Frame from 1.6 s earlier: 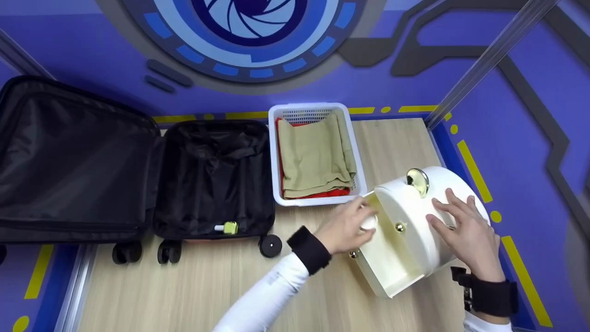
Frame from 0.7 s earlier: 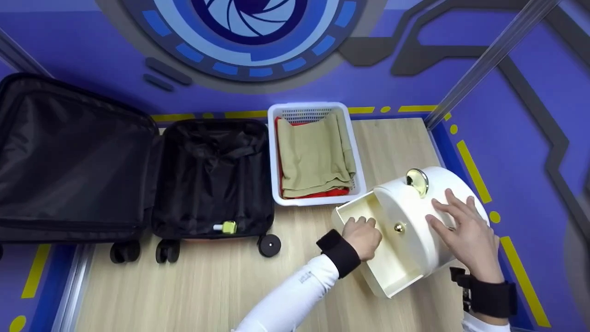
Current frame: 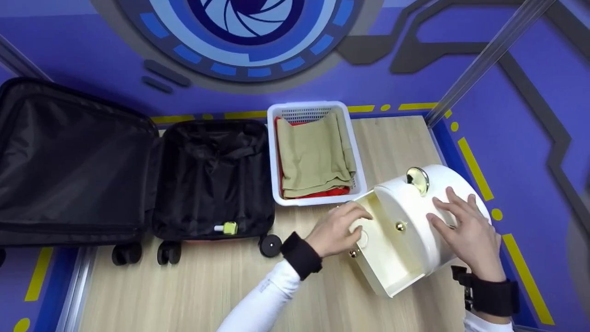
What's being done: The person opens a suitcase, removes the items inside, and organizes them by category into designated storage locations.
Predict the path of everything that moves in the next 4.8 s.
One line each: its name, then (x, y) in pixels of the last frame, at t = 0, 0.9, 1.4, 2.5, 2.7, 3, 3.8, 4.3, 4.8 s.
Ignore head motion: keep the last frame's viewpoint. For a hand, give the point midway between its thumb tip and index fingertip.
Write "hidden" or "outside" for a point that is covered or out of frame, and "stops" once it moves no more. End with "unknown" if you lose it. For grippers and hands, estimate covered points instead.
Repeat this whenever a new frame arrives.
white middle drawer with gold knob: (381, 247) (379, 246) (390, 236) stops
white bottom drawer with gold knob: hidden hidden hidden (380, 239) (379, 238) (380, 239) (362, 248) stops
left hand: (368, 227) (358, 257) (381, 249) (380, 243) (379, 242) (379, 243) (342, 258) (318, 241) (256, 214)

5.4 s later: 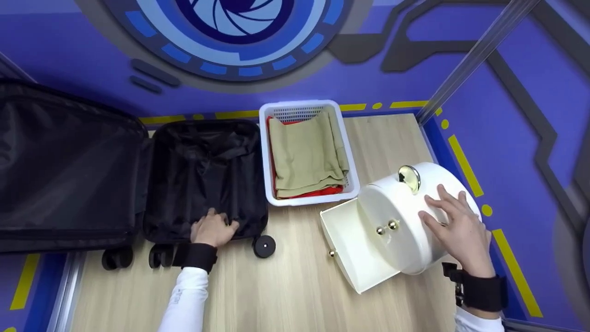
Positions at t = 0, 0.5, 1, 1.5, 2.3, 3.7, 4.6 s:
small yellow bottle with white cap: hidden hidden (230, 216) (288, 232) hidden (348, 243) (348, 243)
left hand: (236, 227) (237, 226) (241, 215) (297, 230) (362, 255) (321, 241) (336, 255)

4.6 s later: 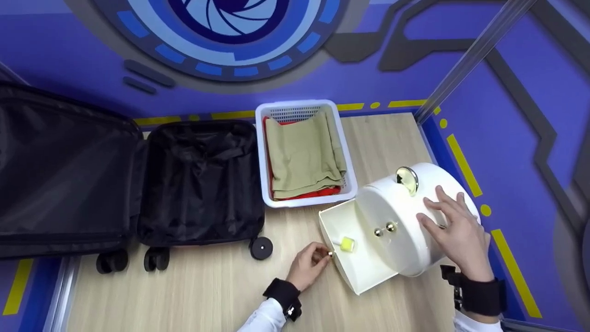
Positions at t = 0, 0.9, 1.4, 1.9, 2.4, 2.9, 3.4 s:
white cosmetic organizer with gold handles: (415, 218) (415, 218) (415, 218) (415, 204) (416, 190) (417, 184) (400, 143)
white middle drawer with gold knob: (381, 231) (381, 231) (381, 231) (390, 228) (397, 221) hidden hidden
white bottom drawer with gold knob: (354, 248) (368, 240) (372, 236) (379, 232) (385, 225) hidden hidden
left hand: (333, 257) (364, 251) (369, 247) (343, 247) (301, 250) (278, 251) (280, 252)
right hand: (424, 212) (424, 212) (424, 211) (430, 206) (413, 189) (390, 196) (387, 159)

